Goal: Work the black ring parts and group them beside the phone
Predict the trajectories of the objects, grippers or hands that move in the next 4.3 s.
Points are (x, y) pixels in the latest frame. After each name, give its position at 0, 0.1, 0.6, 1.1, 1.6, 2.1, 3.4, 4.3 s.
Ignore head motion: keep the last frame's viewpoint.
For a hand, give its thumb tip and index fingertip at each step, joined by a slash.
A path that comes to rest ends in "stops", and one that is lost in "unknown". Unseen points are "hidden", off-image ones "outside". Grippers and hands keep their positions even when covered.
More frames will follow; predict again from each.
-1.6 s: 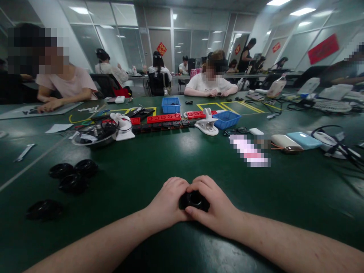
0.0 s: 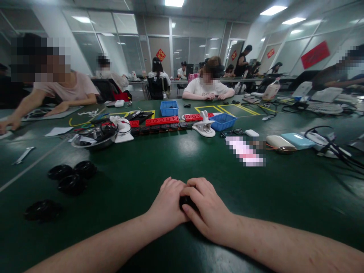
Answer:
black plastic ring part: (191, 204) (190, 209) (191, 227) (195, 222) (190, 207) (190, 223) (189, 220) (190, 208)
left hand: (190, 208)/(191, 196) (188, 215)/(191, 201) (186, 242)/(201, 222) (202, 236)/(204, 206) (189, 216)/(187, 208) (189, 237)/(194, 214) (189, 237)/(190, 220) (188, 218)/(186, 206)
right hand: (188, 206)/(180, 198) (191, 215)/(181, 213) (198, 252)/(180, 254) (179, 253)/(182, 215) (194, 214)/(183, 215) (196, 245)/(184, 246) (197, 241)/(184, 249) (191, 215)/(184, 209)

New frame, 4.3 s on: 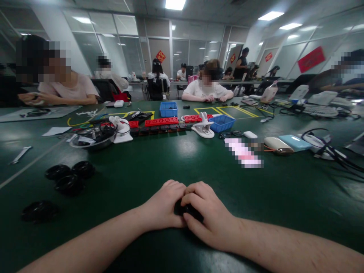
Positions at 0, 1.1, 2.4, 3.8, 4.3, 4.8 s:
left hand: (187, 220)/(185, 207) (194, 240)/(196, 205) (196, 234)/(195, 204) (187, 221)/(188, 205) (184, 220)/(188, 206) (192, 223)/(190, 195)
right hand: (190, 216)/(183, 210) (183, 222)/(184, 211) (182, 224)/(182, 206) (188, 216)/(180, 204) (190, 219)/(178, 219) (182, 217)/(179, 196)

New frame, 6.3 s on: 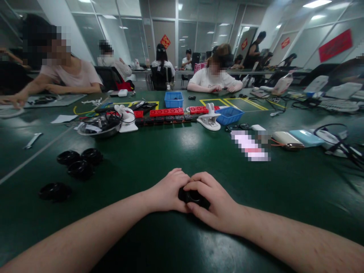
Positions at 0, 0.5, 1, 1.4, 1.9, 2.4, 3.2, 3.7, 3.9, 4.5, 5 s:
black plastic ring part: (193, 197) (194, 202) (195, 197) (196, 200) (196, 203) (196, 199) (197, 205) (196, 199) (195, 201) (198, 206) (195, 201)
left hand: (192, 210)/(193, 194) (191, 215)/(194, 198) (196, 217)/(198, 189) (191, 213)/(192, 199) (192, 222)/(200, 194) (195, 214)/(195, 197) (193, 222)/(203, 195) (197, 211)/(196, 197) (190, 214)/(196, 200) (194, 227)/(205, 194) (190, 217)/(197, 199)
right hand: (193, 204)/(184, 192) (199, 213)/(182, 199) (188, 208)/(185, 188) (197, 208)/(184, 203) (197, 216)/(184, 210) (195, 203)/(189, 197) (200, 213)/(188, 212) (191, 205)/(188, 196) (194, 207)/(186, 198) (191, 217)/(186, 198) (193, 206)/(185, 198)

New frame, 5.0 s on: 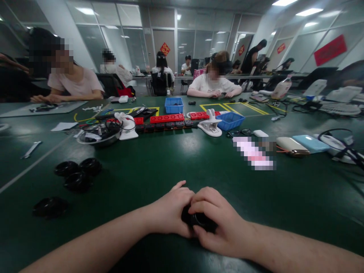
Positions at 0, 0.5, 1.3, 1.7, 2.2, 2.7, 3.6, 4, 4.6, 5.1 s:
black plastic ring part: (198, 218) (198, 220) (198, 217) (199, 218) (195, 220) (190, 217) (192, 219) (192, 220) (193, 223) (195, 221)
left hand: (194, 235)/(200, 215) (195, 245)/(208, 210) (192, 232)/(211, 205) (194, 242)/(211, 203) (201, 249)/(197, 206) (196, 231)/(193, 208) (193, 244)/(193, 203) (185, 234)/(193, 210) (193, 247)/(196, 201) (189, 233)/(197, 204)
right hand: (197, 226)/(188, 217) (200, 234)/(186, 216) (201, 227)/(185, 213) (200, 227)/(186, 207) (188, 241)/(190, 215) (187, 226)/(182, 213) (187, 239)/(184, 204) (194, 232)/(181, 214) (187, 250)/(180, 209) (198, 234)/(182, 218)

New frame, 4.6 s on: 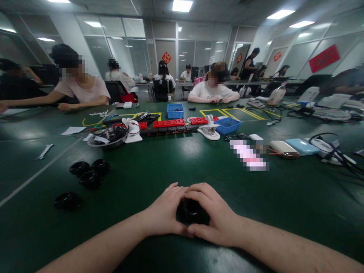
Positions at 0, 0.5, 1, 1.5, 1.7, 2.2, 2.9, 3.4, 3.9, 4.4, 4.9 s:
left hand: (193, 234)/(196, 196) (189, 223)/(197, 198) (199, 234)/(196, 198) (189, 226)/(195, 208) (189, 229)/(194, 214) (194, 236)/(196, 195) (189, 226)/(195, 205) (196, 226)/(192, 207) (189, 224)/(196, 204) (197, 228)/(197, 202) (195, 228)/(194, 208)
right hand: (188, 232)/(182, 199) (197, 219)/(184, 206) (191, 231)/(185, 200) (197, 221)/(185, 207) (199, 226)/(183, 215) (193, 235)/(183, 204) (200, 223)/(184, 215) (191, 226)/(186, 205) (201, 224)/(184, 216) (193, 229)/(184, 206) (197, 223)/(187, 214)

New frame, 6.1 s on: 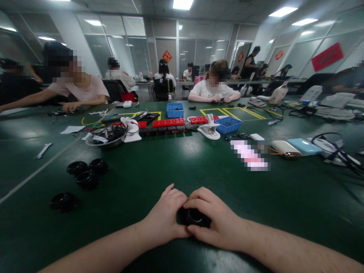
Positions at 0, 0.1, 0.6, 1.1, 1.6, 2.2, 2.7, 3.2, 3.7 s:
black plastic ring part: (194, 217) (194, 218) (192, 220) (194, 217) (193, 217) (194, 218) (194, 219) (193, 223) (194, 224)
left hand: (192, 231)/(190, 212) (189, 233)/(190, 216) (187, 237)/(197, 201) (191, 229)/(189, 212) (186, 228)/(195, 206) (194, 237)/(195, 203) (189, 232)/(189, 215) (187, 233)/(191, 222) (201, 254)/(192, 211)
right hand: (192, 230)/(183, 211) (195, 230)/(181, 214) (194, 238)/(179, 223) (191, 230)/(183, 211) (199, 227)/(183, 217) (192, 236)/(182, 212) (193, 227)/(181, 215) (203, 239)/(182, 241) (187, 244)/(183, 211)

